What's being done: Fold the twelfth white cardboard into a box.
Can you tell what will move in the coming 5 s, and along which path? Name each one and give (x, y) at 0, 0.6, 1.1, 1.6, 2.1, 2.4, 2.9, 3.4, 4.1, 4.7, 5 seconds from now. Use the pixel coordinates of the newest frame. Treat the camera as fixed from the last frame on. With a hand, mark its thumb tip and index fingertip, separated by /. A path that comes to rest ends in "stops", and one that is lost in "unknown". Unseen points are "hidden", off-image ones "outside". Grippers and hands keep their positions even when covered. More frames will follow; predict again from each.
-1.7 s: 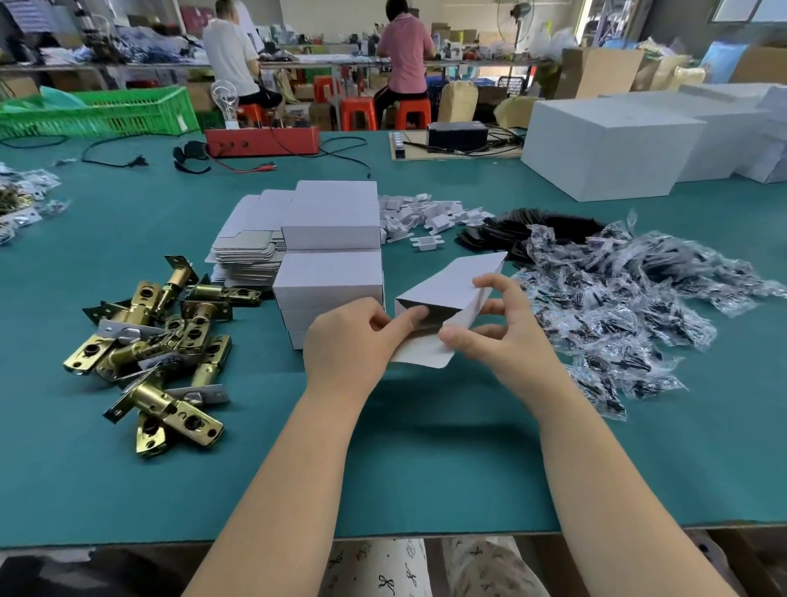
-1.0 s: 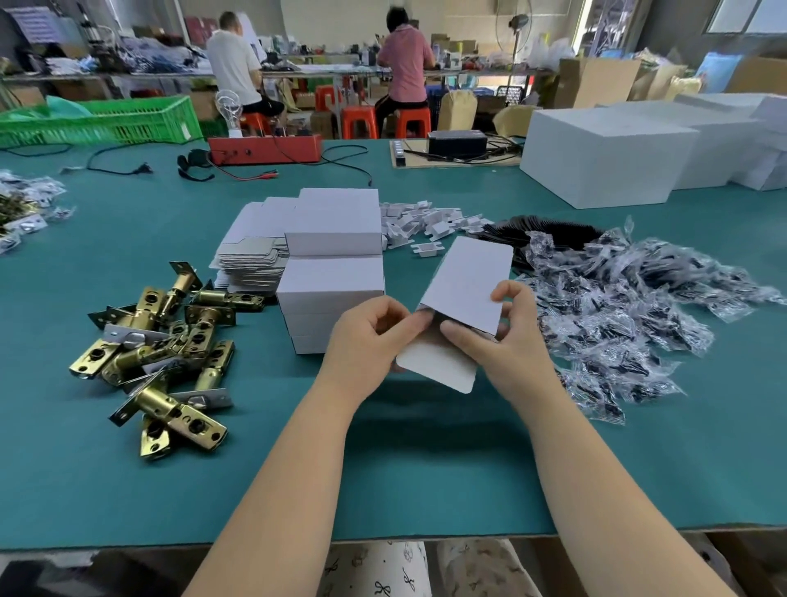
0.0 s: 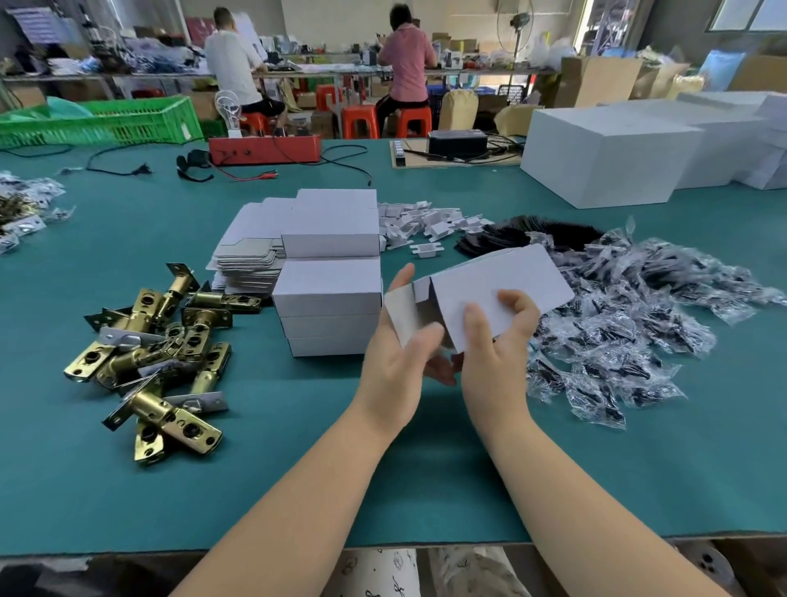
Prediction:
white cardboard box: (480, 295) (460, 292) (454, 290) (450, 313) (440, 300) (458, 303) (449, 298) (456, 300) (482, 290) (456, 304) (476, 292)
left hand: (441, 328)/(412, 266) (421, 324)/(430, 277) (435, 333)/(438, 270) (440, 333)/(452, 281) (393, 298)/(371, 241) (397, 294)/(385, 233) (372, 274)/(371, 240) (379, 282)/(379, 239) (416, 297)/(422, 273) (403, 293)/(441, 321) (430, 311)/(428, 307)
right hand: (472, 304)/(495, 291) (451, 301)/(486, 262) (449, 312)/(448, 289) (477, 302)/(482, 269) (487, 294)/(491, 290) (495, 294)/(499, 290) (501, 288)/(502, 284) (507, 285)/(512, 287) (563, 297)/(542, 281) (452, 308)/(456, 309) (482, 284)/(485, 285)

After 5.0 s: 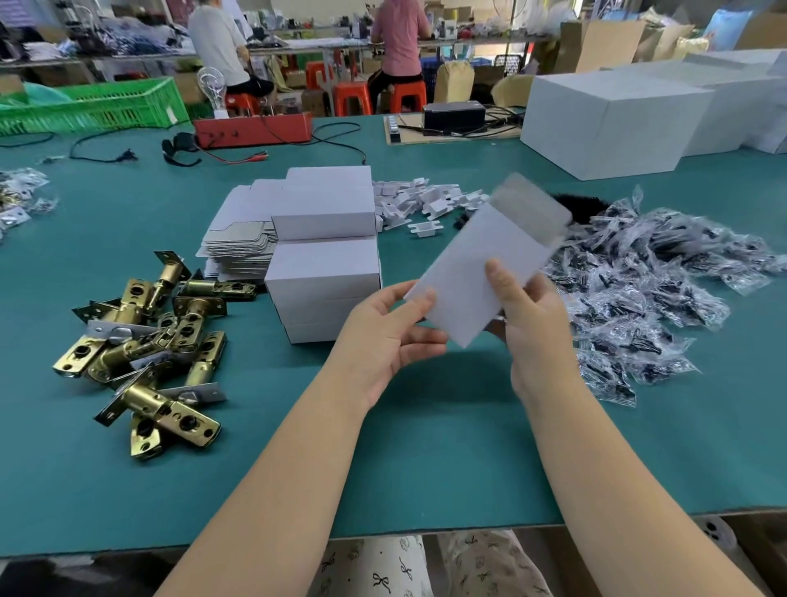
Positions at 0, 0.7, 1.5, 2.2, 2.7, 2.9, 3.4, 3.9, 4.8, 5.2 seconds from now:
white cardboard box: (482, 268) (471, 279) (461, 321) (452, 329) (454, 326) (455, 330) (456, 340) (452, 334) stops
golden lock latch: (199, 306) (199, 306) (199, 306) (199, 306) (199, 306) (199, 306) (199, 306) (199, 306) (199, 306) (223, 293)
left hand: (434, 291)/(431, 286) (442, 278)/(434, 261) (434, 288)/(437, 317) (397, 296)/(423, 252) (418, 281)/(451, 309) (416, 282)/(413, 232) (438, 284)/(437, 283) (437, 291)/(439, 290) (413, 277)/(426, 270) (234, 280)/(199, 270)
right hand: (488, 260)/(491, 261) (481, 306)/(471, 290) (514, 273)/(504, 252) (505, 295)/(490, 277) (509, 282)/(485, 253) (514, 280)/(481, 263) (512, 282)/(484, 306) (459, 285)/(459, 304) (473, 288)/(475, 314) (476, 287)/(477, 312)

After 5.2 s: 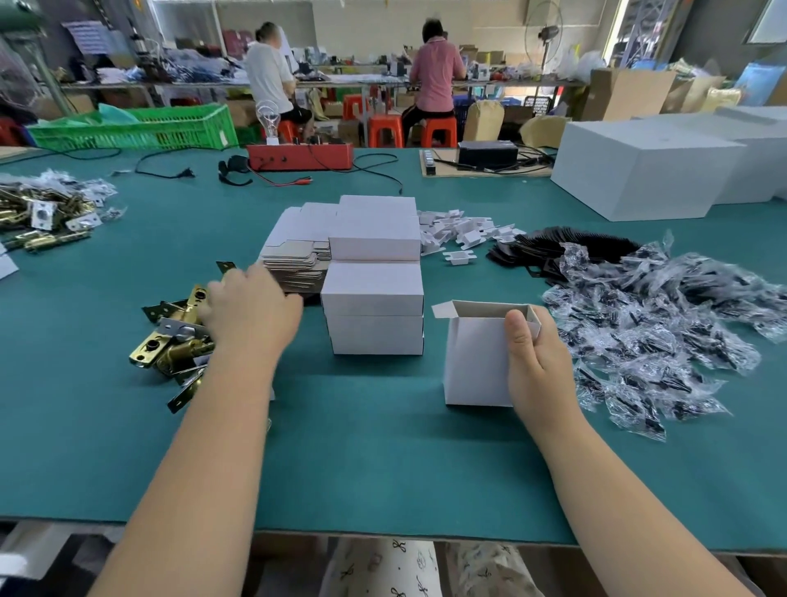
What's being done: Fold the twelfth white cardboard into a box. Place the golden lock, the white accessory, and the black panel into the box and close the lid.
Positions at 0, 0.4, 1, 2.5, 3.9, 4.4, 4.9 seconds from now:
golden lock latch: (284, 300) (321, 285) (408, 249) (480, 262) hidden hidden hidden
small white plastic accessory: (459, 257) (459, 257) (459, 257) hidden (446, 256) (450, 262) (483, 280)
left hand: (286, 291)/(256, 280) (270, 320)/(249, 311) (408, 265)/(414, 233) (500, 270)/(488, 225) (470, 307)/(452, 332) (473, 316)/(447, 323) (474, 316)/(453, 324)
right hand: (511, 313)/(509, 336) (514, 314)/(510, 338) (511, 316)/(515, 342) (480, 322)/(484, 315) (453, 266)/(461, 251) (458, 253)/(455, 253) (470, 263)/(471, 271)

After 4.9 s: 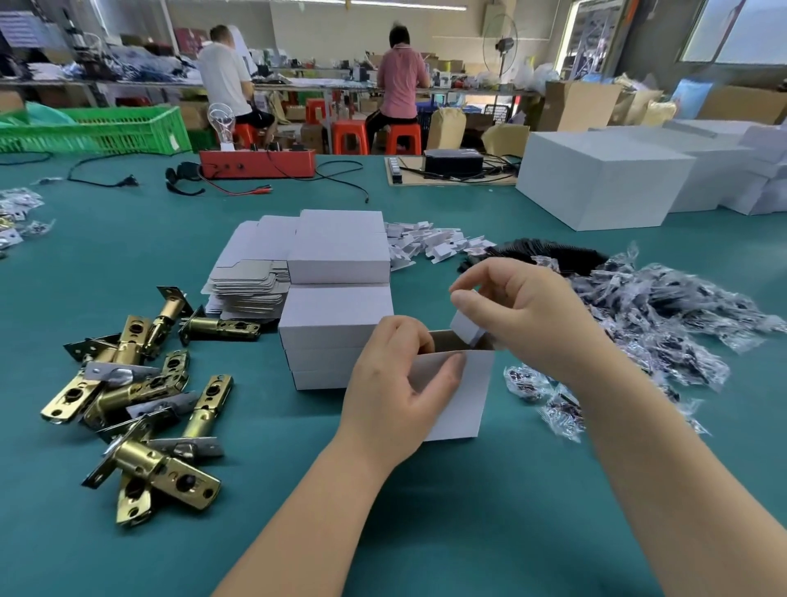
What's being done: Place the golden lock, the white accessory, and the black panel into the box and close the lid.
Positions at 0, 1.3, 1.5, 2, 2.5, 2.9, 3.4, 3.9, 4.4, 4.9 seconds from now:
white cardboard box: (455, 394) (459, 383) (462, 376) (457, 363) (457, 378) stops
black strike panel: hidden hidden hidden hidden (482, 295) (501, 288) (497, 299) (487, 347) (471, 330) (449, 305)
small bunch of black panels: hidden hidden hidden hidden hidden (504, 284) (504, 302) (491, 348) hidden hidden
left hand: (454, 352)/(430, 360) (450, 352)/(439, 350) (450, 352)/(441, 349) (443, 341)/(433, 337) (447, 345)/(437, 339) (443, 348)/(432, 346) (442, 345)/(430, 340) (442, 345)/(430, 339) (442, 346)/(431, 344) (433, 326)/(435, 329)
right hand: (447, 292)/(450, 302) (468, 301)/(469, 307) (477, 298)/(475, 274) (479, 270)/(474, 261) (484, 289)/(480, 279) (484, 280)/(497, 278) (510, 277)/(497, 278) (459, 321)/(467, 314) (462, 344)/(457, 343) (455, 296)/(450, 295)

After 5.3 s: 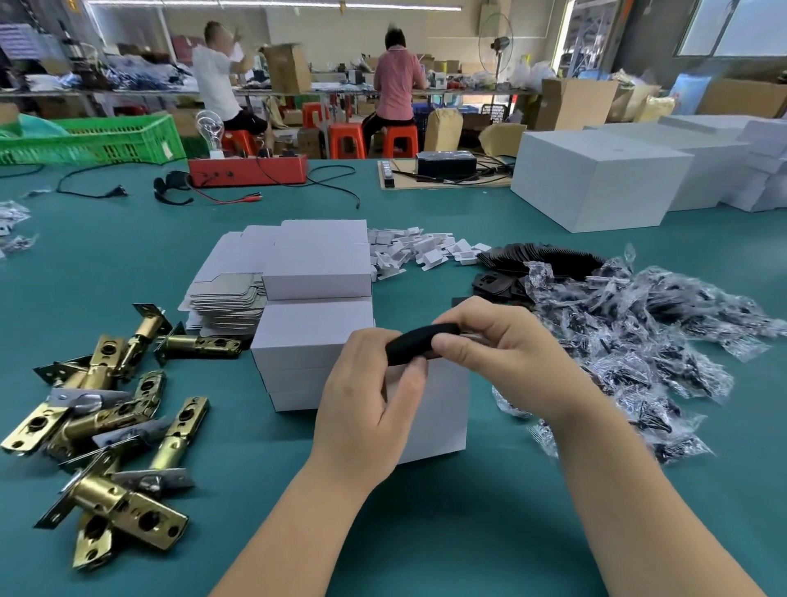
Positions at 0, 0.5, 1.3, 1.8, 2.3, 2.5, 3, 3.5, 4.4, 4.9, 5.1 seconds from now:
clear bag of screws: (508, 401) (507, 392) (507, 378) (434, 318) hidden hidden hidden hidden hidden hidden hidden
left hand: (413, 352)/(415, 343) (416, 353)/(413, 348) (416, 356)/(412, 349) (415, 352)/(415, 342) (417, 354)/(416, 343) (418, 354)/(416, 346) (374, 336)/(364, 332) (410, 347)/(406, 321) (408, 353)/(422, 334) (419, 375)/(419, 353) (410, 360)/(413, 344)
right hand: (430, 340)/(421, 338) (424, 337)/(410, 360) (508, 381)/(510, 387) (431, 330)/(427, 302) (440, 339)/(425, 363) (421, 336)/(423, 375) (462, 322)/(455, 334) (459, 334)/(434, 319) (446, 352)/(454, 341) (435, 376)/(418, 345) (434, 355)/(422, 338)

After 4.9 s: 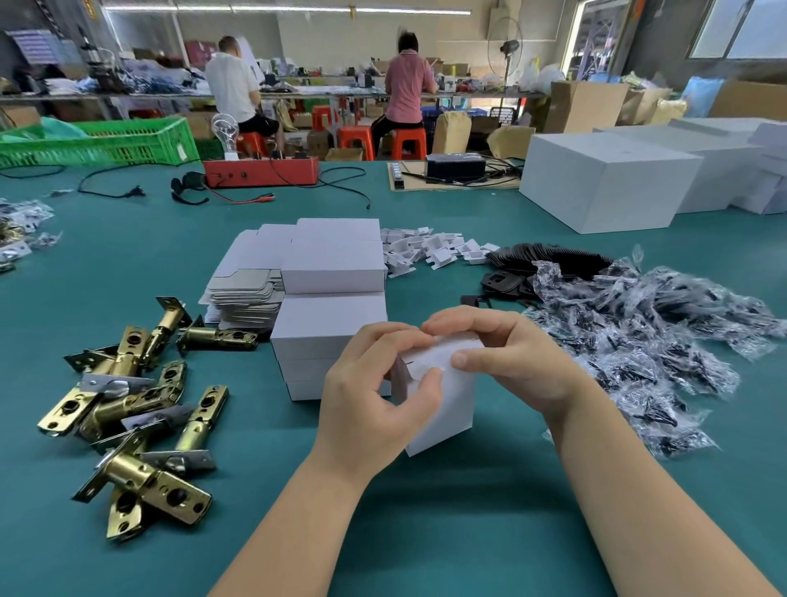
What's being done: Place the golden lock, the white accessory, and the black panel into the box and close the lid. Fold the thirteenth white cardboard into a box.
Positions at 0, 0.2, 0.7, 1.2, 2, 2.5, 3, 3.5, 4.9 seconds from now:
white cardboard box: (440, 396) (440, 396) (442, 398) (443, 402) (334, 293) (330, 297) stops
flat white cardboard blank: hidden hidden hidden (248, 254) (248, 254) (248, 254) (262, 245) (254, 229) (482, 324)
left hand: (430, 364)/(430, 344) (421, 350)/(424, 335) (415, 343)/(431, 331) (414, 352)/(439, 348) (297, 271)/(265, 281) (291, 293)/(269, 278) (238, 259)/(217, 267) (226, 245)/(227, 240) (460, 354)/(438, 402)
right hand: (445, 366)/(429, 336) (444, 346)/(433, 329) (444, 339)/(436, 332) (457, 342)/(444, 353) (422, 375)/(438, 299) (369, 344)/(387, 281) (381, 357)/(393, 323) (388, 353)/(389, 332) (507, 333)/(507, 345)

